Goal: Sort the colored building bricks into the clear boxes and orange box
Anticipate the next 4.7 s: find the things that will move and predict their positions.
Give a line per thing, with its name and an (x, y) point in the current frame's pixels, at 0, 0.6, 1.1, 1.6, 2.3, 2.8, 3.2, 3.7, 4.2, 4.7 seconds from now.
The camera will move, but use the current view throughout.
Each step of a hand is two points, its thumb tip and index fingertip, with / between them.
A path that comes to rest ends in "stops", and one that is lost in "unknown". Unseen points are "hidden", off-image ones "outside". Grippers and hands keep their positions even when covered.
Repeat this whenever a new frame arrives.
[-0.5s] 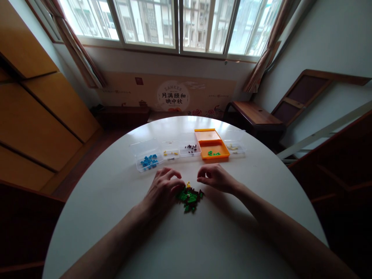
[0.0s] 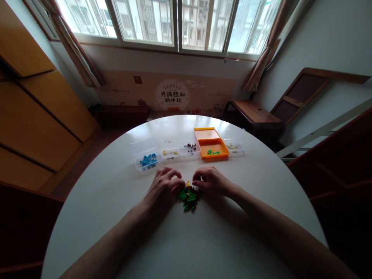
small brown brick: hidden (185, 183) (187, 184) (193, 149) hidden hidden hidden hidden hidden hidden
small yellow brick: hidden hidden hidden hidden hidden hidden (182, 181) (177, 182) (173, 147) hidden
left hand: (182, 185)/(184, 186) (179, 177)/(179, 180) (179, 178)/(180, 181) (176, 178)/(177, 182) (173, 185)/(180, 184) (181, 184)/(182, 188) (180, 180)/(181, 181) (179, 181)/(173, 182) (174, 178)/(168, 181) (176, 184)/(188, 179)
right hand: (194, 184)/(195, 185) (188, 184)/(182, 182) (189, 184)/(186, 185) (192, 150)/(192, 150) (202, 193)/(201, 186) (200, 193)/(198, 192) (185, 185)/(180, 185) (179, 184)/(179, 184) (173, 148)/(171, 146) (193, 164)/(190, 163)

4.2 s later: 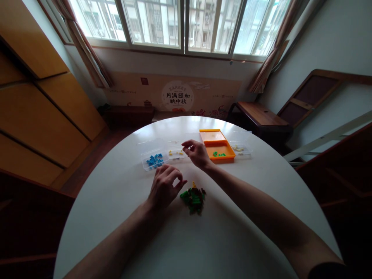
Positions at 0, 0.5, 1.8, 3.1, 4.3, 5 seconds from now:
small yellow brick: hidden hidden (194, 180) (186, 147) hidden hidden
left hand: (186, 179)/(180, 181) (187, 184)/(198, 179) (193, 178)/(193, 181) (187, 179)/(188, 180) (194, 179)/(194, 180) (194, 180)/(190, 181)
right hand: (184, 149)/(182, 147) (203, 165)/(201, 164) (195, 180)/(196, 183) (187, 148)/(185, 147) (196, 180)/(192, 182) (195, 183)/(194, 184)

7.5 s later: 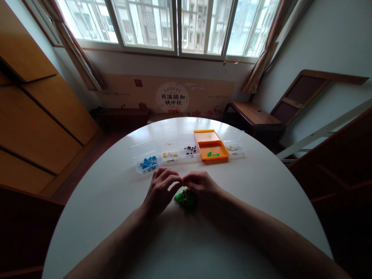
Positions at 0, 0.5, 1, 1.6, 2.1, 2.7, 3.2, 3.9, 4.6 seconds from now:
small yellow brick: (183, 182) (183, 178) (174, 154) hidden hidden hidden hidden hidden hidden
small yellow brick: hidden hidden hidden (184, 189) (182, 188) (181, 180) (179, 178) (174, 148) hidden
left hand: (182, 182)/(181, 183) (180, 181)/(176, 184) (175, 183)/(173, 185) (176, 189)/(187, 188) (181, 185)/(182, 187) (179, 180)/(179, 179) (177, 180)/(176, 179) (174, 181)/(173, 182) (170, 197)/(172, 197)
right hand: (184, 184)/(180, 185) (183, 181)/(183, 181) (174, 153)/(173, 153) (186, 163)/(184, 163) (190, 169)/(188, 169) (181, 183)/(178, 184) (182, 180)/(182, 181) (175, 149)/(173, 148) (192, 176)/(190, 176)

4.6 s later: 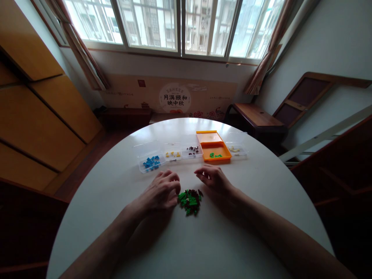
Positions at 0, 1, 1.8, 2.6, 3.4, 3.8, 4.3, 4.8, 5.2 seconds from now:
small green brick: hidden (189, 186) (189, 184) (224, 146) hidden hidden hidden hidden hidden
left hand: (175, 196)/(177, 196) (186, 185)/(186, 186) (187, 183)/(187, 185) (187, 184)/(187, 186) (187, 194)/(187, 196) (189, 189)/(188, 191) (190, 184)/(188, 187) (191, 186)/(190, 184) (189, 183)/(190, 184)
right hand: (197, 175)/(195, 176) (192, 186)/(188, 187) (190, 187)/(189, 186) (225, 148)/(223, 145) (209, 165)/(207, 164) (201, 177)/(198, 177) (197, 185)/(194, 188) stops

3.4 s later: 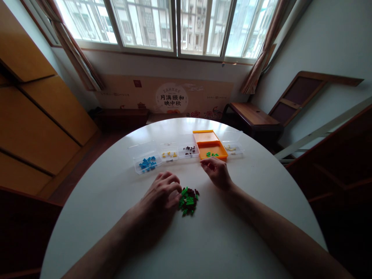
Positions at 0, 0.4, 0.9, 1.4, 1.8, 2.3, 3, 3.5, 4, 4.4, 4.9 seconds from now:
thin green brick: hidden hidden (186, 186) (186, 185) (186, 184) (200, 160) (219, 152) hidden hidden hidden hidden
thin green brick: hidden hidden hidden hidden hidden hidden (176, 188) (174, 188) (181, 185) (184, 183) (185, 182)
left hand: (181, 194)/(181, 196) (183, 190)/(182, 191) (183, 184)/(182, 187) (184, 186)/(183, 184) (182, 183)/(183, 184) (181, 183)/(181, 182) (170, 180)/(180, 179) (172, 187)/(174, 188) (178, 182)/(177, 185) (179, 181)/(180, 182) (181, 182)/(182, 183)
right hand: (203, 165)/(200, 164) (195, 177)/(191, 177) (190, 185)/(187, 188) (188, 187)/(188, 186) (188, 187)/(188, 187) (203, 163)/(203, 163) (221, 151)/(219, 149) (215, 155)/(213, 154) (204, 164)/(202, 164) (187, 185)/(186, 187) (187, 186)/(187, 186)

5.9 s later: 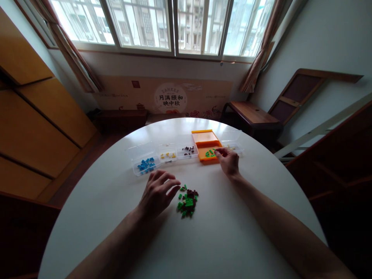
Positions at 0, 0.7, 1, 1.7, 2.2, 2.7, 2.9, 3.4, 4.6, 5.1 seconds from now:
small cream brick: hidden hidden hidden (184, 187) (229, 144) (236, 145) hidden hidden hidden hidden
right hand: (215, 151)/(216, 151) (209, 158)/(207, 158) (202, 163)/(201, 164) (186, 189)/(184, 189) (230, 143)/(229, 144) (237, 143)/(236, 142) (233, 145)/(231, 144) (217, 152)/(215, 151) (186, 190)/(185, 189) (188, 187)/(187, 187)

